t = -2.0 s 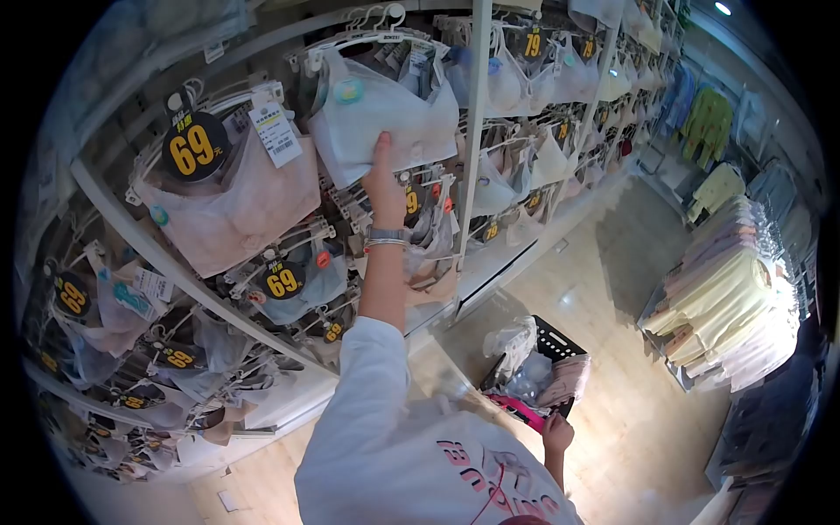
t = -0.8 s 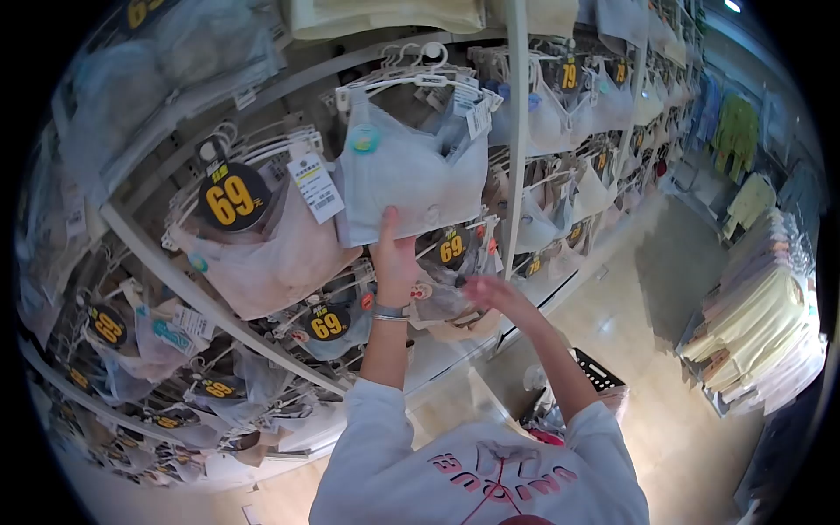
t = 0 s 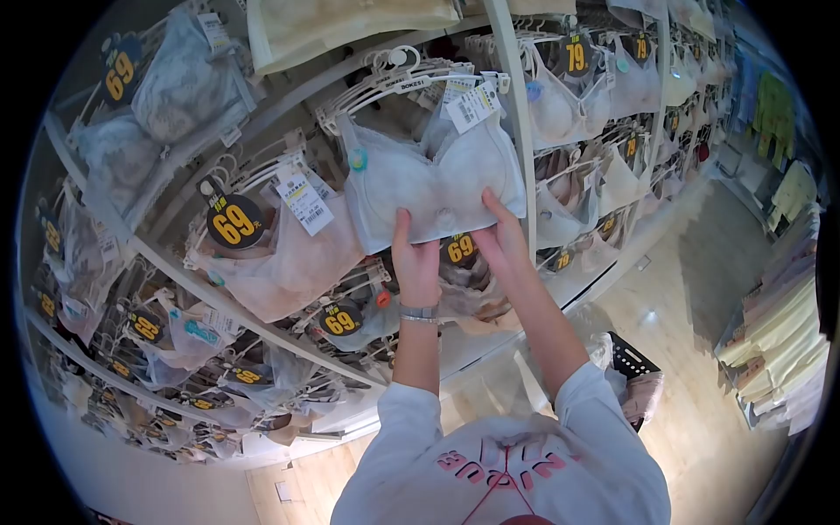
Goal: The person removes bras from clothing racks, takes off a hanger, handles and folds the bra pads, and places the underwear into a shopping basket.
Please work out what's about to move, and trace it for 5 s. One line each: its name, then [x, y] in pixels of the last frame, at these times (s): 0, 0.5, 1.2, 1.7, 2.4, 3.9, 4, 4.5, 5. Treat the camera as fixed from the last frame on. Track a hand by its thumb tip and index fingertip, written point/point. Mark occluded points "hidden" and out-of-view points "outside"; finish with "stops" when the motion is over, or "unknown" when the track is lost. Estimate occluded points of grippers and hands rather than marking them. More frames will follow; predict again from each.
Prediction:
light blue bra: [436, 181] [435, 178] [432, 177] [436, 174] [425, 156] [426, 174] [432, 158] [448, 268] [507, 406]
white plastic hanger: [413, 79] [412, 79] [406, 78] [404, 78] [406, 77] [393, 81] [397, 69] [431, 200] [486, 355]
left hand: [401, 211]/[406, 196] [407, 198]/[399, 190] [396, 233]/[399, 205] [396, 202]/[394, 185] [400, 168]/[397, 160] [444, 373]/[457, 366] [446, 391]/[459, 384] [393, 367]/[374, 354] [484, 366]/[471, 367]
right hand: [487, 192]/[480, 180] [476, 186]/[489, 171] [487, 187]/[480, 172] [493, 160]/[484, 149] [471, 138]/[473, 132] [433, 74]/[440, 71] [437, 60]/[444, 55] [498, 196]/[493, 184] [528, 363]/[528, 356]

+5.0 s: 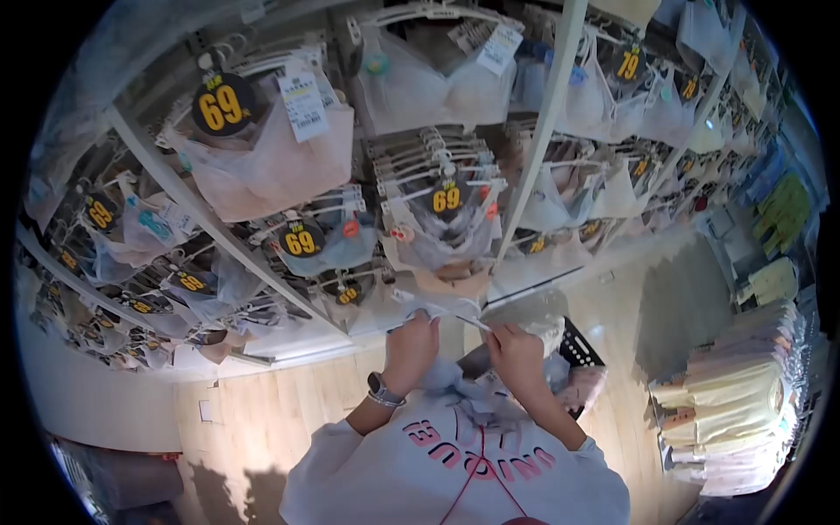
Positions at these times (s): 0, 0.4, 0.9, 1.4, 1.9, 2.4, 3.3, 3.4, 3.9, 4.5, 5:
light blue bra: [457, 374] [468, 358] [465, 353] [466, 355] [463, 356] [473, 359] [485, 364] [487, 358] [396, 319] [366, 388] [349, 382]
white plastic hanger: [453, 315] [523, 280] [472, 305] [467, 310] [457, 324] [477, 331] [513, 329] [527, 316] [542, 225] [436, 5] [430, 6]
left hand: [442, 326]/[428, 323] [473, 347]/[473, 335] [501, 365]/[501, 357] [507, 366]/[509, 358] [501, 375]/[502, 367] [498, 375]/[508, 366] [487, 358]/[502, 345] [471, 338]/[486, 326] [412, 306]/[422, 301] [342, 370]/[347, 357] [344, 357]/[352, 345]
right hand: [489, 336]/[491, 329] [526, 319]/[520, 321] [504, 339]/[499, 321] [495, 350]/[493, 331] [495, 358]/[490, 339] [509, 362]/[504, 346] [526, 351]/[534, 345] [550, 348]/[556, 345] [588, 260]/[590, 259] [500, 27]/[504, 19] [501, 46]/[509, 19]

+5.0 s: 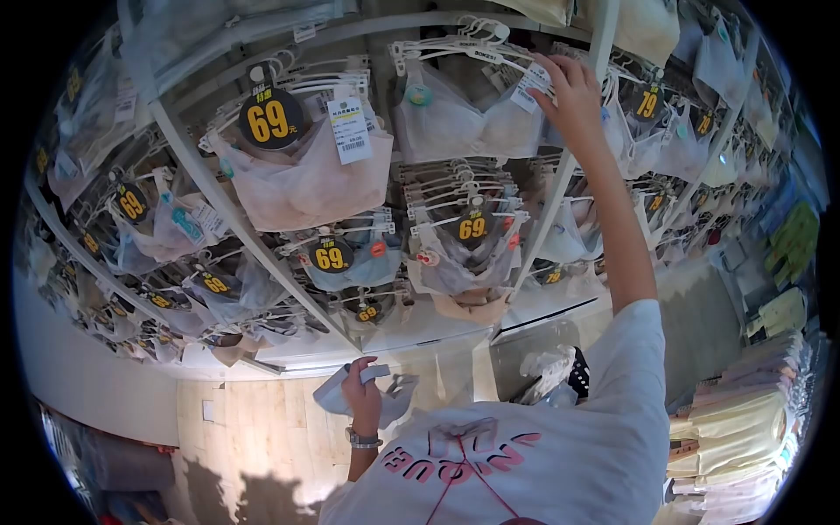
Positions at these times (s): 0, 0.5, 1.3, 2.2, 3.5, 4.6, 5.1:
light blue bra: [367, 394] [458, 300] [535, 299] [547, 318] [497, 352] [553, 344] [570, 346]
white plastic hanger: [475, 50] [516, 76] stops
left hand: [366, 370]/[374, 360] [390, 237]/[419, 261] [511, 204]/[515, 201] [520, 329]/[519, 327] [509, 333]/[506, 342] [495, 365]/[497, 324] [492, 367]/[497, 347]
right hand: [533, 89]/[542, 63] [511, 285]/[497, 269] [567, 323]/[555, 301] [571, 318]/[585, 315] [519, 340]/[519, 327] [604, 349]/[606, 335] [616, 362]/[621, 351]

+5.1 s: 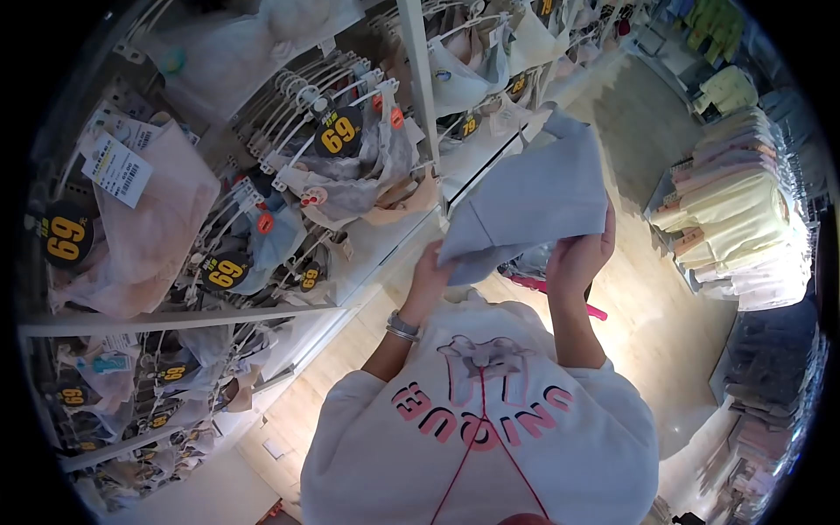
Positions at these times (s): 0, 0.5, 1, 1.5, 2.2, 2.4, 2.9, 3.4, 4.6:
light blue bra: [528, 203] [467, 222] [427, 248] [443, 272] [475, 280] [484, 282] [478, 277] [483, 274] [491, 222]
left hand: [453, 266]/[446, 241] [347, 233]/[342, 217] [374, 226]/[376, 214] [392, 249]/[394, 235] [356, 236]/[385, 235] [355, 251]/[386, 249] [348, 296]/[378, 272] [350, 316]/[375, 273] [388, 196]/[397, 174]
right hand: [596, 206]/[596, 188] [603, 219]/[620, 204] [508, 265]/[501, 252] [516, 267]/[506, 256] [566, 294]/[553, 292] [579, 295]/[566, 290] [586, 286]/[564, 267] [587, 283]/[563, 245] [583, 263]/[580, 238]

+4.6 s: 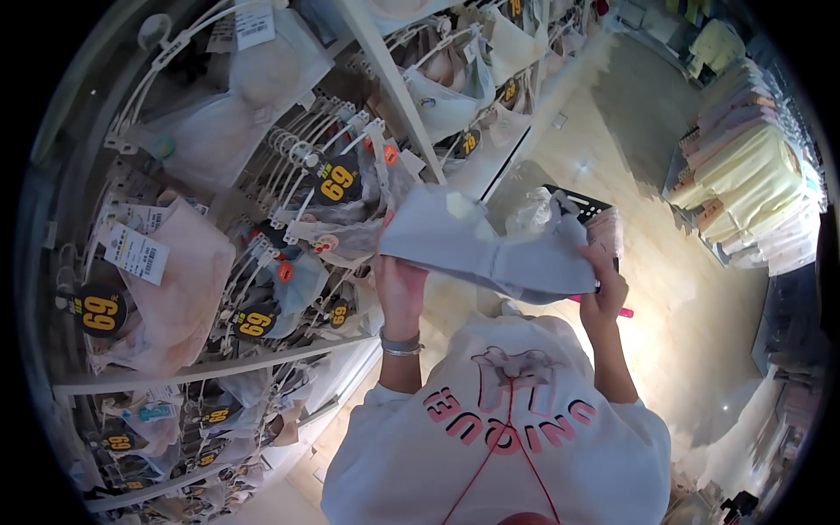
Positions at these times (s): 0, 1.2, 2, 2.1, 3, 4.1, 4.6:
light blue bra: [488, 249] [558, 255] [548, 282] [547, 283] [492, 236] [522, 258] [535, 271]
left hand: [387, 240]/[394, 215] [491, 264]/[510, 254] [494, 250]/[525, 235] [494, 238]/[529, 224] [429, 188]/[502, 146] [380, 215]/[429, 163] [353, 245]/[413, 182]
right hand: [588, 274]/[581, 250] [632, 242]/[612, 215] [593, 263]/[575, 248] [584, 263]/[568, 250] [531, 238]/[523, 218] [626, 244]/[619, 206] [626, 246]/[621, 214]

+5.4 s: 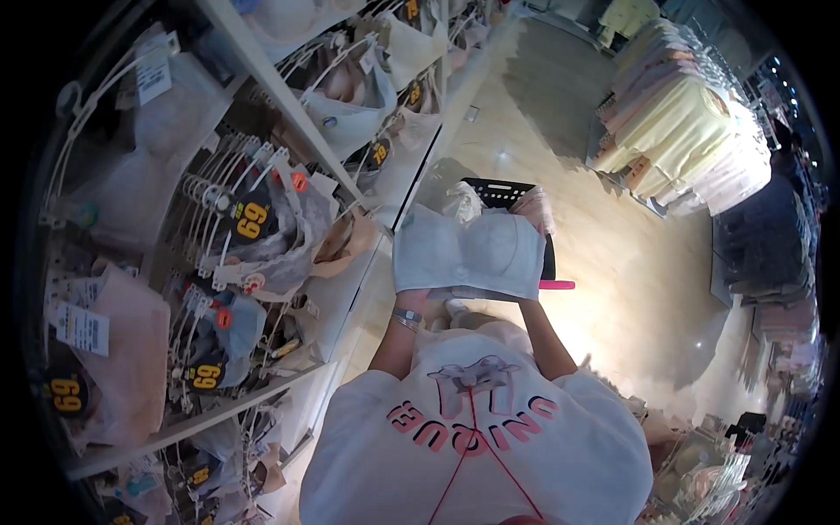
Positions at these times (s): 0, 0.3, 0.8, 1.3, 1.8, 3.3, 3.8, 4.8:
light blue bra: [469, 253] [496, 289] [523, 207] [507, 232] [507, 232] hidden hidden hidden
black shopping basket with pink handle: [501, 220] [501, 220] [501, 220] [501, 220] [518, 208] [466, 315] [463, 337] [341, 473]
pale pink bra on hanger: [121, 361] [121, 361] [121, 361] [121, 361] [121, 361] [121, 361] [132, 372] [137, 376]
left hand: [439, 254]/[429, 235] [457, 272]/[471, 269] [500, 197]/[511, 197] [401, 306]/[405, 299] [532, 275]/[529, 268] [166, 443]/[154, 419] [152, 443]/[140, 419] [139, 447]/[130, 429]
right hand: [506, 245]/[507, 234] [523, 273]/[525, 263] [540, 229]/[540, 227] [540, 258]/[545, 256] [517, 286]/[520, 289] [504, 296]/[526, 286] [459, 296]/[463, 303] [160, 390]/[153, 373]

